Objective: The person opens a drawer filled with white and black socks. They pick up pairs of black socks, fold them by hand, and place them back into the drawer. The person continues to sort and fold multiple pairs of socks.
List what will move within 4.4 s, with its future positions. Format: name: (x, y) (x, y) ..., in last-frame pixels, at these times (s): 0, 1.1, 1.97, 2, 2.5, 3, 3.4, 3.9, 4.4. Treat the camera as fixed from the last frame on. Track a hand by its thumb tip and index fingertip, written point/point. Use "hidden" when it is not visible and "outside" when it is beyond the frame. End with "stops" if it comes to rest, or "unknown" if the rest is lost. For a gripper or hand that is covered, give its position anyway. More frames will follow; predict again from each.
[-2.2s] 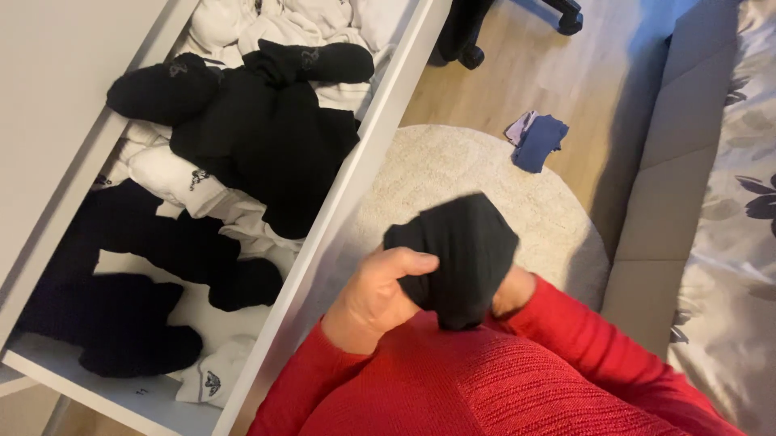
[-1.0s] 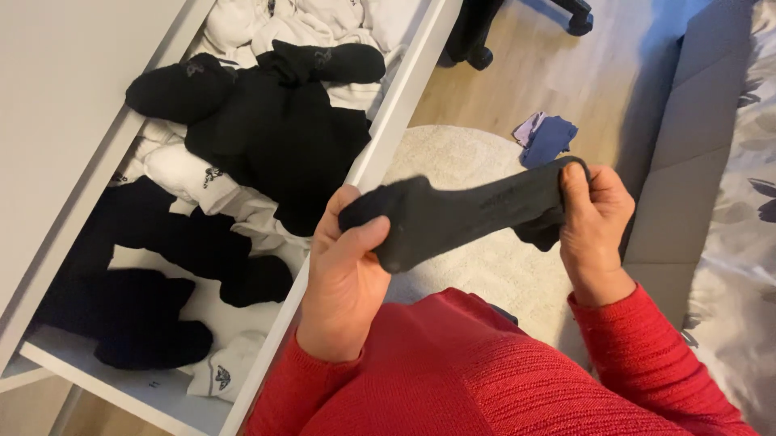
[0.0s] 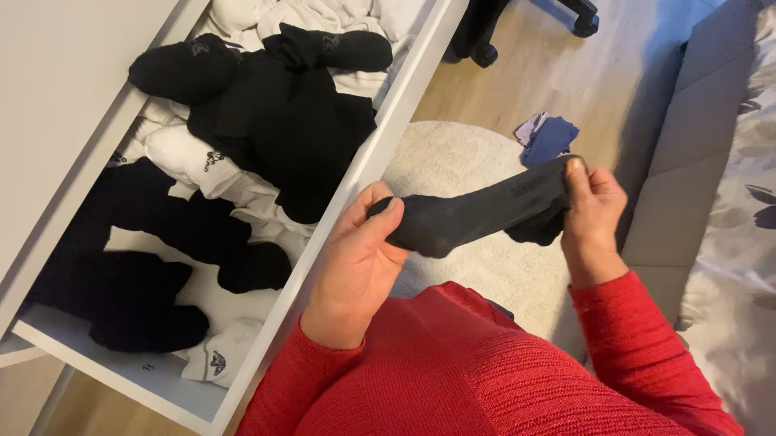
thin dark grey sock: (475, 213) (473, 222) (428, 208) (428, 205) (401, 252) (413, 276) (414, 279) (406, 206) hidden
thin dark grey sock: (536, 228) (484, 193) (446, 222) (446, 222) (455, 227) (462, 225) (454, 222) (439, 228) (439, 233)
left hand: (395, 201)/(385, 222) (478, 257)/(449, 247) (466, 228)/(450, 216) (466, 228)/(450, 216) (410, 222)/(420, 220) (405, 232)/(430, 220) (412, 213)/(429, 215) (414, 221)/(409, 230) (410, 244)/(405, 237)
right hand: (577, 164)/(570, 175) (532, 166)/(487, 174) (464, 235)/(453, 226) (458, 241)/(452, 232) (491, 224)/(477, 213) (522, 199)/(510, 204) (516, 178)/(461, 194) (461, 229)/(447, 217) (460, 227)/(467, 221)

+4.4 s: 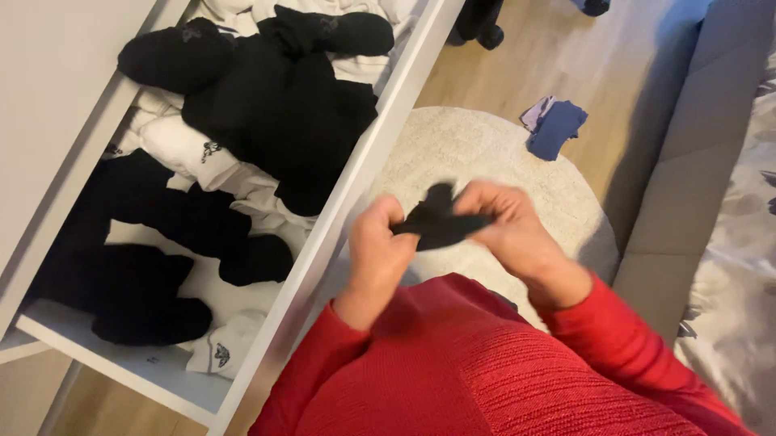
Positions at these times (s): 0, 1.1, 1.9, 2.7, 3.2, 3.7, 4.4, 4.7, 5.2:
thin dark grey sock: hidden (425, 294) (390, 283) (412, 263) (394, 255) (421, 283) (411, 228) (422, 242) (436, 232)
thin dark grey sock: (439, 222) (467, 239) (569, 152) (436, 213) (388, 197) (460, 243) (450, 276) (439, 257) (450, 224)
left hand: (411, 234)/(404, 227) (445, 263)/(473, 230) (406, 240)/(407, 253) (407, 213)/(420, 200) (366, 215)/(369, 211) (420, 219)/(436, 227) (399, 218)/(401, 204) (402, 230)/(397, 193) (376, 241)/(363, 207)
right hand: (460, 215)/(467, 208) (442, 243)/(417, 210) (589, 116)/(579, 139) (459, 323)/(492, 300) (503, 239)/(548, 244) (455, 193)/(438, 191) (447, 256)/(457, 256) (430, 204)/(419, 194) (499, 212)/(480, 204)

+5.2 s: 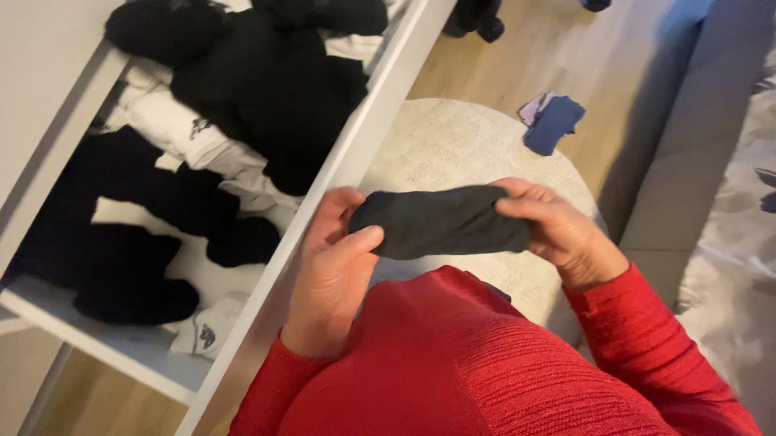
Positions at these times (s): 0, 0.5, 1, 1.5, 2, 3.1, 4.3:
thin dark grey sock: (434, 225) (473, 210) (433, 229) (420, 209) (432, 231) (424, 195) (422, 204)
thin dark grey sock: (449, 218) (484, 215) (445, 239) (474, 268) (447, 214) (439, 183) (429, 200)
left hand: (373, 231)/(362, 195) (443, 252)/(432, 194) (420, 219)/(438, 222) (384, 186)/(405, 186) (441, 217)/(433, 191) (401, 207)/(388, 183) (421, 215)/(410, 197)
right hand: (498, 209)/(480, 199) (493, 176)/(469, 175) (445, 222)/(453, 201) (498, 262)/(518, 244) (453, 199)/(451, 178) (455, 182)/(480, 169) (456, 191)/(443, 192)

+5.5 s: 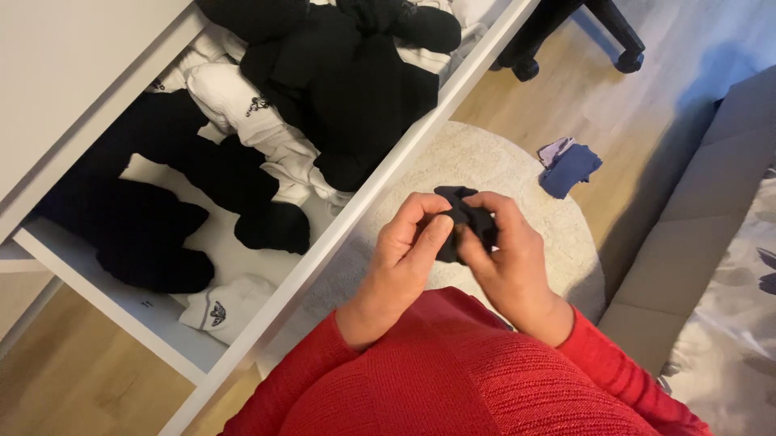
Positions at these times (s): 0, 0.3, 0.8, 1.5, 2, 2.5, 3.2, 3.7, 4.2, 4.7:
thin dark grey sock: (458, 225) (450, 229) (453, 283) (434, 249) (438, 273) (125, 364) hidden hidden hidden hidden
thin dark grey sock: (469, 224) (459, 228) (459, 287) (445, 250) (443, 271) (137, 358) hidden hidden hidden hidden
black ankle sock pair: (154, 264) (154, 264) (154, 264) (154, 264) (154, 264) (154, 264) (154, 264) (154, 264) (162, 284) (221, 225)
left hand: (447, 225)/(451, 218) (432, 223)/(440, 217) (449, 231)/(455, 228) (431, 263)/(411, 232) (414, 301)/(404, 277) (129, 367)/(81, 314) outside (99, 408)/(104, 401) (101, 386)/(40, 336) (186, 257)/(192, 243)
right hand: (456, 231)/(470, 204) (463, 233)/(468, 197) (471, 277)/(449, 270) (469, 223)/(428, 242) (441, 269)/(431, 240) (420, 187)/(435, 213) (406, 290)/(418, 305) (207, 281)/(132, 225) (141, 271)/(146, 239) (274, 151)/(257, 195)

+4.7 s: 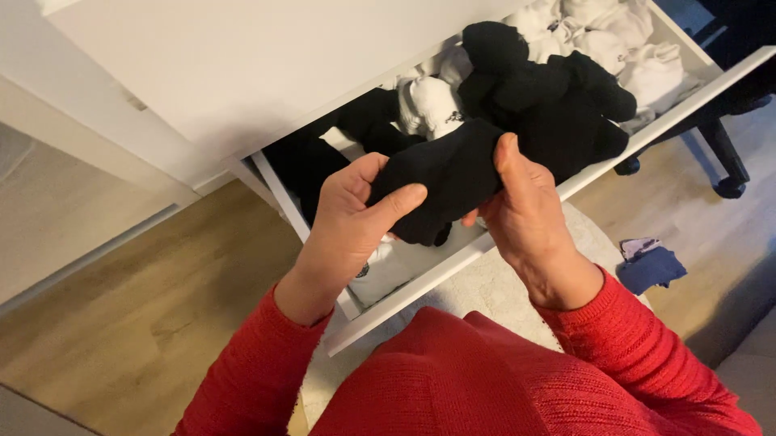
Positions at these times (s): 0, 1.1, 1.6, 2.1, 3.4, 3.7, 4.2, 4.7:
black ankle sock pair: (439, 179) (485, 195) (567, 126) (544, 135) hidden hidden hidden hidden
black low-cut sock pair: hidden (326, 219) (326, 219) (342, 217) (496, 175) (485, 152) (494, 187) (574, 111)
left hand: (420, 191)/(418, 184) (438, 163)/(447, 205) (334, 208)/(334, 213) (326, 200)/(343, 188) (459, 161)/(461, 132) (427, 126)/(415, 116) (444, 183)/(445, 157) (391, 211)/(383, 196)
right hand: (514, 136)/(467, 167) (549, 131)/(531, 159) (604, 109)/(615, 108) (619, 169)/(600, 159) (517, 158)/(513, 162) (525, 167)/(545, 160) (505, 195)/(505, 183) (572, 66)/(593, 62)

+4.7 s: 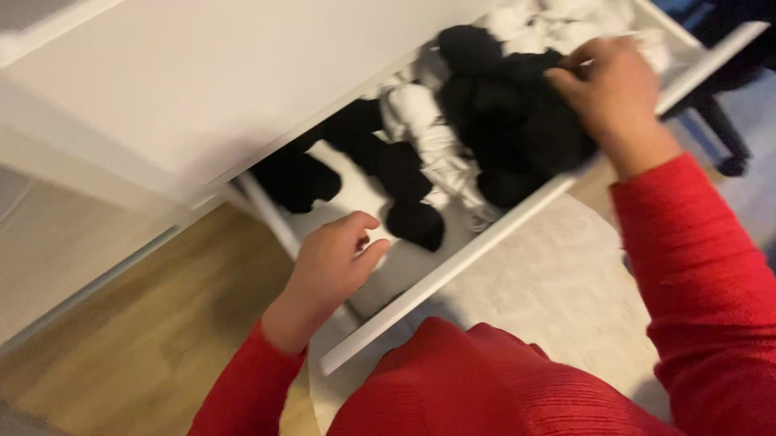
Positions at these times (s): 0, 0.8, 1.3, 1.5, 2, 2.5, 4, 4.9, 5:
small folded black socks: (367, 151) (374, 209) (372, 218) stops
rolled black socks: (352, 121) (352, 121) (366, 125) (367, 129) (388, 162) stops
black socks with grey logo: hidden hidden hidden hidden (324, 144) (347, 136) (514, 151) (537, 187) (537, 187)
folded black socks: hidden hidden hidden hidden (287, 183) (287, 183) (287, 183) (315, 151) (342, 164)
left hand: (381, 240)/(373, 224) (368, 215)/(380, 170) (339, 144)/(337, 103) (358, 157)/(356, 144) (353, 207)/(373, 189) (351, 158)/(331, 135) (482, 240)/(487, 226) (328, 200)/(324, 172) (337, 195)/(333, 172)
right hand: (554, 76)/(575, 70) (522, 190)/(533, 194) (522, 209)/(533, 208) (533, 213)/(542, 212) (511, 217)/(520, 215) (506, 229)/(516, 229) (531, 147)/(486, 147) (588, 144)/(533, 141) (586, 145)/(531, 132)

